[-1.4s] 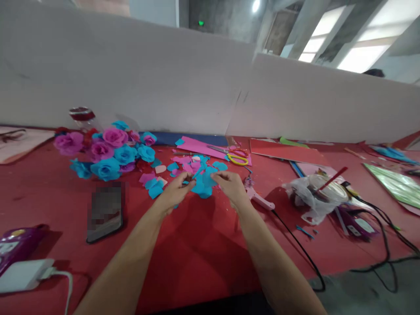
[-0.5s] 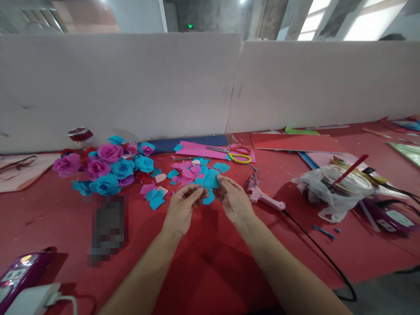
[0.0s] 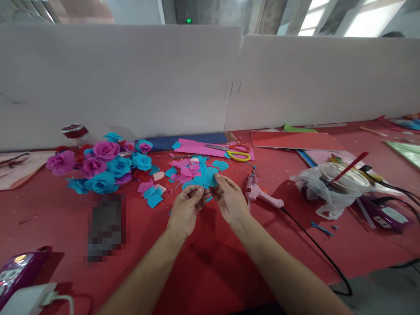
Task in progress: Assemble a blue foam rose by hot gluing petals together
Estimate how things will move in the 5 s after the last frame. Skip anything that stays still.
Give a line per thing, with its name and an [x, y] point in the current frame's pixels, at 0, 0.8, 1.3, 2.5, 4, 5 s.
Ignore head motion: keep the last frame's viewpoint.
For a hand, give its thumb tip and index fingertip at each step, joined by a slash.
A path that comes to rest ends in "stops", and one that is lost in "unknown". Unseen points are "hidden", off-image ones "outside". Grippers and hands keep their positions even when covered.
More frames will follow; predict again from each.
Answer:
blue foam rose bud on a stem: [204, 179] [204, 180] [203, 180] [197, 182] [193, 179] [191, 179]
blue foam petal: [210, 178] [210, 179] [209, 179] [212, 177] [196, 176] hidden
left hand: [206, 189]/[201, 190] [204, 188]/[201, 188] [205, 189]/[202, 181] [201, 186]/[204, 184] [194, 185]/[193, 187] [195, 186]/[196, 192]
right hand: [217, 176]/[218, 179] [215, 177]/[215, 178] [214, 177]/[215, 179] [211, 180]/[213, 178] [197, 196]/[195, 198] [195, 198]/[194, 198]

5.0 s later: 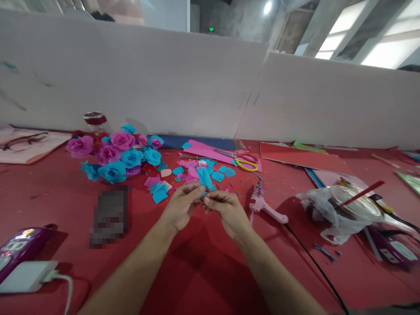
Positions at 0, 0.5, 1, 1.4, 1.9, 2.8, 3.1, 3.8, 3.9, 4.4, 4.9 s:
blue foam rose bud on a stem: [203, 180] [203, 180] [201, 180] [197, 182] [197, 185] [198, 189] [202, 185] [207, 180] [209, 179] [205, 179] [208, 184]
left hand: [206, 188]/[205, 194] [206, 188]/[205, 193] [204, 189]/[201, 188] [205, 191]/[198, 192] [206, 193]/[201, 191] [208, 197]/[199, 194] [210, 199]/[208, 188] [202, 187]/[200, 181] [200, 186]/[197, 183] [209, 189]/[209, 189] [212, 192]/[212, 193]
right hand: [205, 199]/[203, 200] [205, 199]/[203, 199] [204, 201]/[203, 201] [202, 201]/[200, 202] [203, 201]/[201, 205] [201, 200]/[198, 197] [203, 201]/[201, 200] [206, 195]/[204, 199] [208, 194]/[205, 196] [209, 194]/[206, 194] [222, 192]/[216, 187]

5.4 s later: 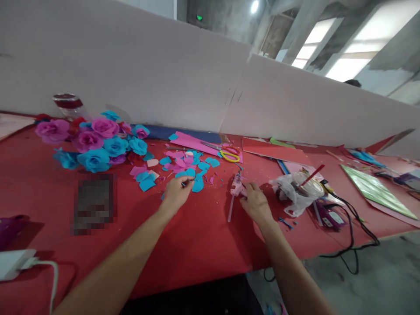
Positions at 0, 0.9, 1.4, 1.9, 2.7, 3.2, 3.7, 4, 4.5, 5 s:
pink hot glue gun: [239, 188] [231, 195] [232, 195] [230, 193] [230, 192] [231, 190] [238, 184] [237, 183] [240, 185] [243, 186]
blue foam rose bud on a stem: [190, 179] [202, 177] [201, 177] [202, 176] [203, 176] [202, 176] [204, 176] [193, 168] [181, 166] [122, 151]
left hand: [196, 183]/[196, 180] [198, 182]/[200, 183] [198, 182]/[199, 182] [198, 182]/[199, 182] [199, 182]/[200, 182] [199, 182]/[199, 184] [200, 182]/[200, 185] [195, 175]/[193, 177] [187, 170]/[183, 170] [127, 148]/[125, 152]
right hand: [246, 198]/[243, 184] [224, 200]/[218, 201] [225, 200]/[218, 198] [224, 198]/[217, 195] [223, 198]/[217, 192] [223, 197]/[220, 200] [233, 189]/[227, 192] [244, 190]/[240, 183] [231, 181]/[225, 177] [188, 176]/[186, 175]

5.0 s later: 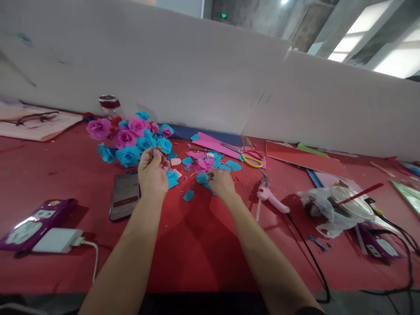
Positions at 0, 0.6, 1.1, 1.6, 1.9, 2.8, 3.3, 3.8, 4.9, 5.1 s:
blue foam rose bud on a stem: [156, 151] [195, 156] [214, 168] [216, 171] [216, 171] [215, 173] [216, 172] [217, 169] [207, 165] [208, 164]
blue foam petal: [203, 179] [216, 172] [228, 170] [228, 170] [227, 170] [227, 173] [228, 171] [224, 167] [207, 163] [210, 163]
left hand: [161, 148]/[158, 151] [200, 166]/[197, 166] [219, 179]/[216, 179] [223, 182]/[218, 183] [222, 182]/[218, 181] [215, 183]/[222, 184] [220, 183]/[222, 183] [218, 180]/[218, 178] [208, 171]/[206, 170] [209, 172]/[208, 169]
right hand: [211, 178]/[208, 177] [220, 169]/[223, 172] [232, 173]/[232, 172] [231, 174]/[231, 175] [230, 174]/[230, 175] [220, 180]/[228, 172] [223, 179]/[230, 169] [223, 182]/[226, 172] [213, 186]/[207, 184] [213, 186]/[206, 185]

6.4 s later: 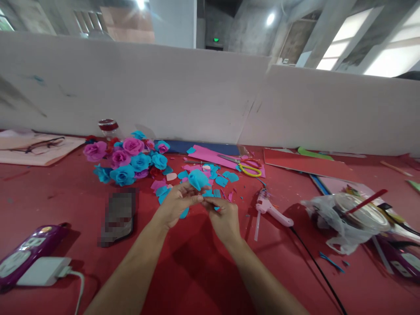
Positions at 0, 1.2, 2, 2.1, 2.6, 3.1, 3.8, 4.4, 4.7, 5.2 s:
pink hot glue gun: [267, 207] hidden [237, 248] [236, 246] [234, 243] [245, 247] [270, 212] stops
blue foam rose bud on a stem: [198, 182] [215, 229] [211, 230] [211, 230] [211, 229] [212, 230] [208, 172] [216, 176] [212, 176] [212, 180]
left hand: [205, 198]/[205, 188] [203, 237]/[206, 235] [200, 236]/[202, 236] [200, 236]/[202, 236] [200, 235]/[203, 236] [200, 236]/[202, 236] [209, 187]/[206, 184] [210, 186]/[210, 184] [210, 188]/[208, 184] [214, 191]/[211, 190]

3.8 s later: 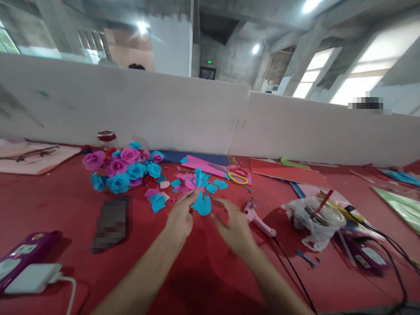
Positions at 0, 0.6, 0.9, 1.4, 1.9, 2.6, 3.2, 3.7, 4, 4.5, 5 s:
blue foam rose bud on a stem: [199, 179] [205, 183] [202, 183] [202, 186] [202, 187] [199, 186] [196, 185] [195, 185] [198, 185] [210, 191] [211, 191]
left hand: [199, 192]/[197, 190] [200, 191]/[200, 190] [200, 193]/[199, 190] [204, 195]/[201, 195] [202, 194]/[197, 195] [200, 194]/[195, 194] [200, 194]/[196, 199] [199, 192]/[194, 192] [201, 192]/[199, 196] [208, 199]/[207, 204] [211, 199]/[209, 202]
right hand: [219, 213]/[216, 202] [202, 207]/[199, 211] [205, 208]/[198, 211] [204, 211]/[197, 215] [201, 211]/[201, 222] [198, 209]/[195, 216] [198, 209]/[194, 209] [200, 208]/[195, 206] [200, 208]/[194, 210] [216, 195]/[214, 197] [215, 196]/[212, 198]

